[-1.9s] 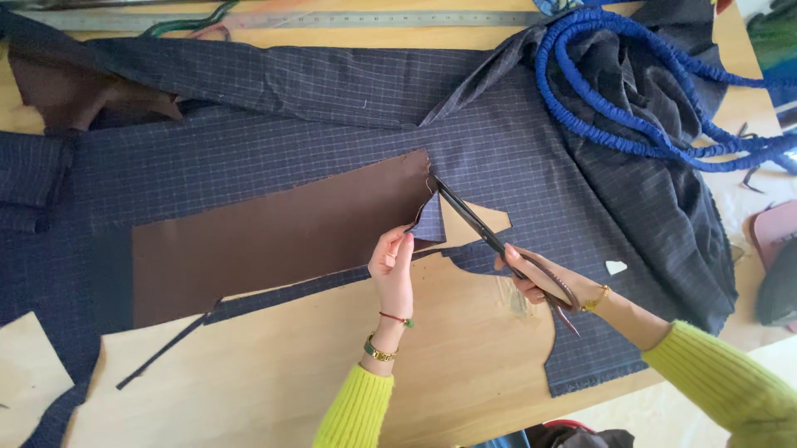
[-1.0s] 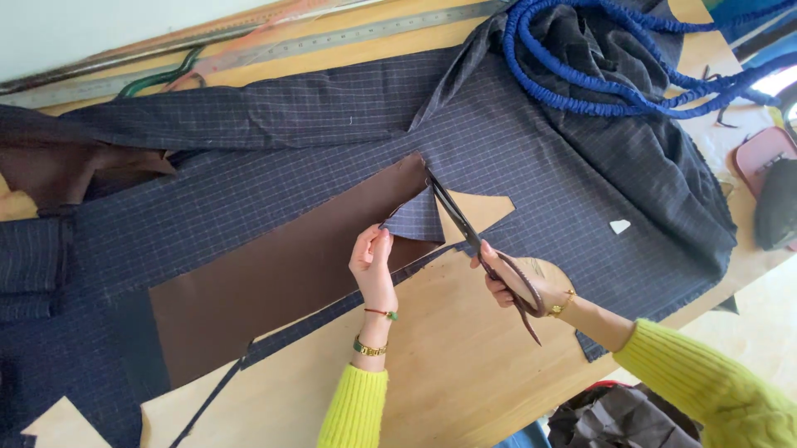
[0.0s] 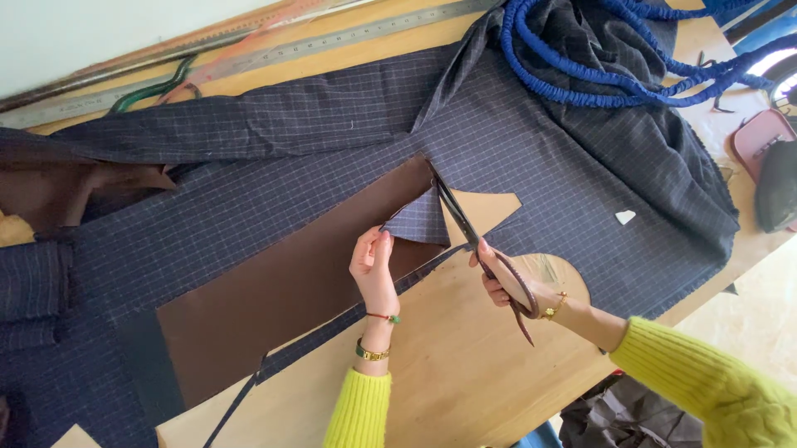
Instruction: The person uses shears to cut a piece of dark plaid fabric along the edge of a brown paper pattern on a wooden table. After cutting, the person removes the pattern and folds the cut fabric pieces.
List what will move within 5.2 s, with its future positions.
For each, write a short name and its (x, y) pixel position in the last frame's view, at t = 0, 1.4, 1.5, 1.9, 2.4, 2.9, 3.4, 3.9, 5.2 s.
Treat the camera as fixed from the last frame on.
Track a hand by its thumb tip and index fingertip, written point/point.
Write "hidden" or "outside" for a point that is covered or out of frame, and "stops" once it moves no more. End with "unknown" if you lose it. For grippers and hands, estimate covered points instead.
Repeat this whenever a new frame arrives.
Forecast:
tailor's shears with dark red handles: (478, 246) (458, 245) (458, 245) (462, 248) (475, 234) (480, 234) (510, 216) (518, 145) (475, 115)
plaid panel layered with brown pattern piece: (299, 276) (299, 276) (299, 276) (299, 275) (299, 271) (300, 273) (309, 276) (323, 272) (326, 270)
left hand: (386, 236)/(385, 230) (373, 238)/(373, 235) (373, 239)/(373, 235) (373, 237)/(374, 233) (373, 238)/(374, 234) (376, 237)/(375, 234) (442, 223)/(443, 217) (454, 184)/(434, 172) (460, 189)/(428, 172)
right hand: (482, 238)/(473, 250) (457, 240)/(452, 262) (457, 239)/(451, 262) (461, 239)/(453, 264) (475, 223)/(471, 249) (475, 225)/(474, 247) (511, 199)/(512, 251) (541, 133)/(508, 158) (489, 117)/(475, 135)

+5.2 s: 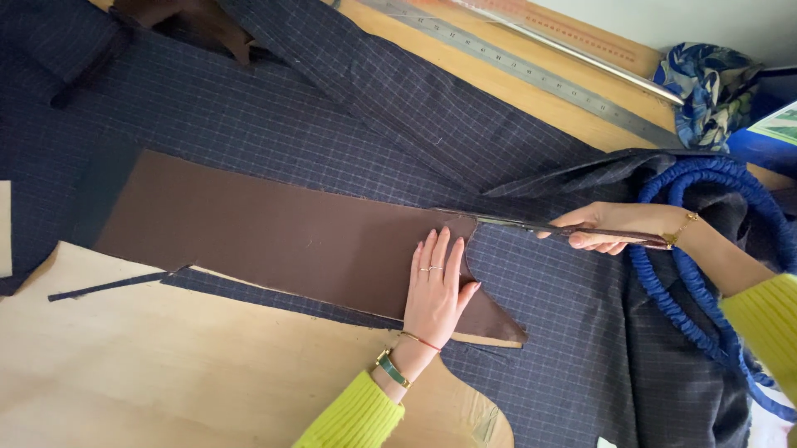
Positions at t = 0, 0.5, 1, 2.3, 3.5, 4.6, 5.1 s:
tailor's shears with dark red handles: (552, 229) (517, 219) (512, 218) (434, 201) (337, 199) (310, 185) (317, 182)
plaid panel layered with brown pattern piece: (296, 241) (302, 240) (302, 239) (295, 237) (294, 237) (267, 247) (253, 242)
left hand: (476, 280)/(460, 241) (479, 278)/(462, 238) (476, 280)/(462, 240) (476, 281)/(462, 240) (470, 288)/(451, 249) (170, 188)/(142, 165) (163, 186)/(135, 162)
right hand: (562, 244)/(535, 245) (532, 235)/(501, 232) (520, 229)/(506, 237) (432, 210)/(454, 218) (327, 203)/(346, 223) (309, 185)/(325, 211) (330, 184)/(330, 187)

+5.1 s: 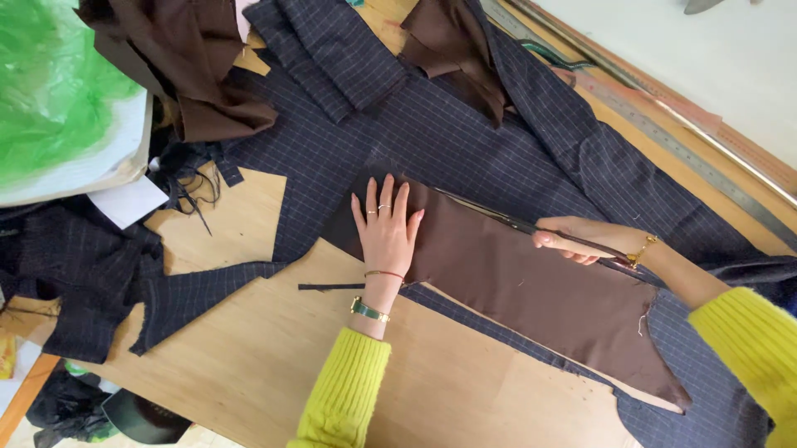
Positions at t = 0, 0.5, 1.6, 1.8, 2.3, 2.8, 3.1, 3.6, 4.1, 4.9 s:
tailor's shears with dark red handles: (536, 230) (506, 218) (479, 214) (469, 211) (470, 210) (468, 212) (509, 290) outside outside (730, 436)
plaid panel layered with brown pattern piece: (504, 276) (500, 267) (495, 269) (493, 270) (493, 270) (494, 274) (512, 267) (502, 268) (598, 310) (568, 292)
left hand: (423, 209)/(406, 184) (418, 205)/(394, 179) (412, 200)/(382, 173) (411, 200)/(381, 174) (411, 199)/(382, 173) (412, 200)/(381, 174) (404, 202)/(375, 174) (376, 204)/(354, 207) (680, 353)/(662, 327) (512, 271)/(494, 264)
right hand: (558, 236)/(542, 236) (500, 224)/(515, 238) (469, 212)/(482, 230) (459, 211)/(472, 230) (460, 212)/(471, 229) (456, 214)/(472, 234) (509, 313)/(513, 298) outside outside outside

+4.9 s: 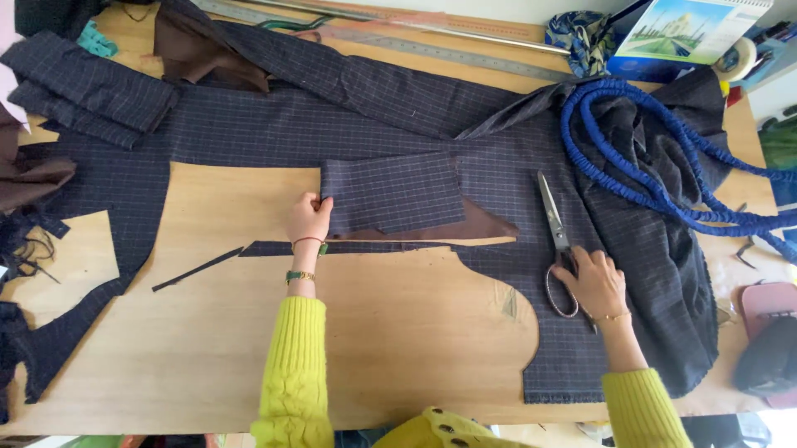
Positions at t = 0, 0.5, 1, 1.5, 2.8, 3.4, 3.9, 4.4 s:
tailor's shears with dark red handles: (560, 241) (561, 250) (561, 250) (561, 250) (561, 250) (547, 244) (534, 239) (217, 331)
plaid panel layered with brown pattern piece: (398, 197) (403, 195) (340, 298) (333, 334) stops
narrow plaid offcut strip: (254, 249) (254, 249) (254, 249) (254, 249) (160, 307) (104, 342) (91, 355) (90, 350)
left hand: (334, 200)/(322, 202) (344, 191)/(338, 192) (266, 302)/(268, 297) (256, 289)/(247, 271) (187, 292)/(176, 280) (111, 344)/(91, 346) (114, 343)/(80, 312) (116, 359)/(105, 352)
right hand: (556, 273)/(575, 253) (433, 208)/(464, 196) (402, 318)/(418, 313) (463, 359)/(475, 357) (384, 295)/(395, 284) unknown

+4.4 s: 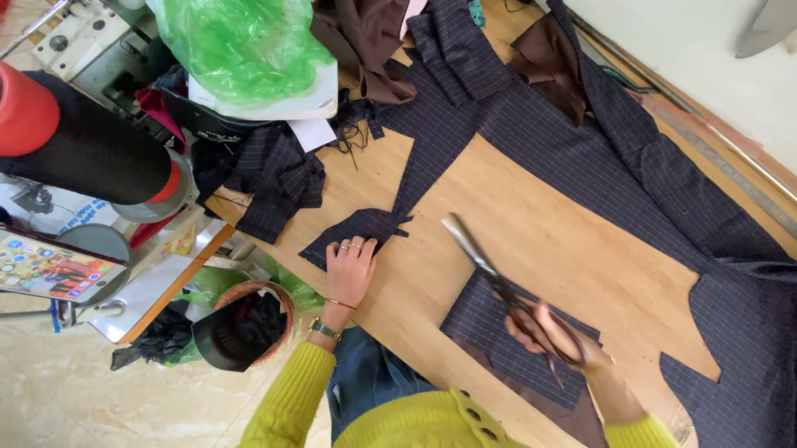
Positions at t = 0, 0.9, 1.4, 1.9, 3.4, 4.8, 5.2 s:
tailor's shears with dark red handles: (508, 296) (460, 247) (464, 268) (652, 398) (637, 374) (637, 374) (664, 418)
plaid panel layered with brown pattern piece: (526, 346) (526, 346) (526, 346) (526, 346) (548, 409) hidden hidden
narrow plaid offcut strip: (355, 233) (351, 235) (326, 204) (313, 180) stops
left hand: (371, 252)/(373, 243) (378, 251)/(370, 224) (321, 216)/(315, 198) (467, 296)/(458, 272) (510, 359)/(517, 337) (569, 417)/(575, 403) (422, 246)/(408, 209)
right hand: (541, 305)/(512, 335) (462, 238)/(464, 268) (470, 276)/(456, 263) (651, 415)/(681, 408) outside outside (649, 435)/outside

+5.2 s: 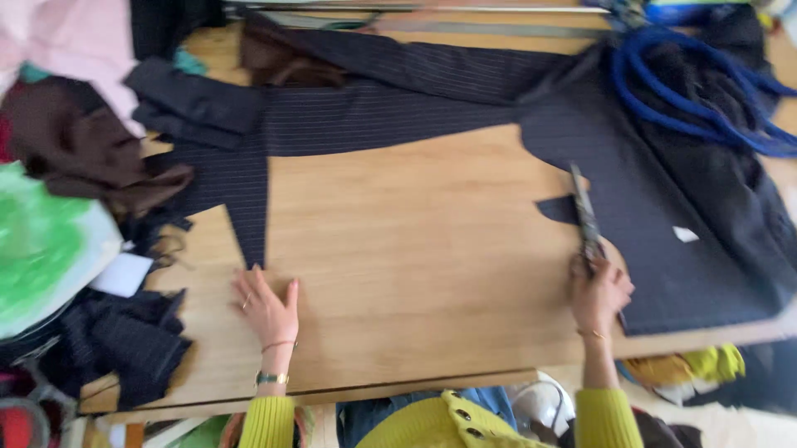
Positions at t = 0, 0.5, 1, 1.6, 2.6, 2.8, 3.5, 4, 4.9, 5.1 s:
tailor's shears with dark red handles: (589, 239) (597, 230) (545, 183) (426, 75) (386, 58) stops
large dark plaid fabric: (517, 102) (497, 101) (509, 94) (527, 130) stops
folded plaid fabric pieces: (193, 105) (193, 105) (193, 105) (193, 105) (163, 112) (169, 116) stops
long brown fabric piece: (284, 62) (284, 62) (284, 62) (284, 62) (284, 62) (305, 155) (343, 145) (379, 194) (425, 268) (415, 267)
left hand: (297, 283)/(258, 266) (255, 224)/(258, 219) (305, 292)/(299, 288) (273, 274)/(253, 272) (201, 127)/(152, 128) (298, 157)/(288, 144) (332, 177)/(318, 158) (351, 213)/(356, 184) (304, 246)/(277, 218) (264, 275)/(239, 268)
right hand: (578, 265)/(597, 262) (578, 268)/(599, 253) (543, 210)/(560, 189) (445, 91)/(447, 75) (395, 125)/(390, 104) (395, 153)/(383, 135) (376, 152)/(370, 130) (456, 215)/(454, 199) (597, 194)/(609, 174) (586, 247)/(607, 228)

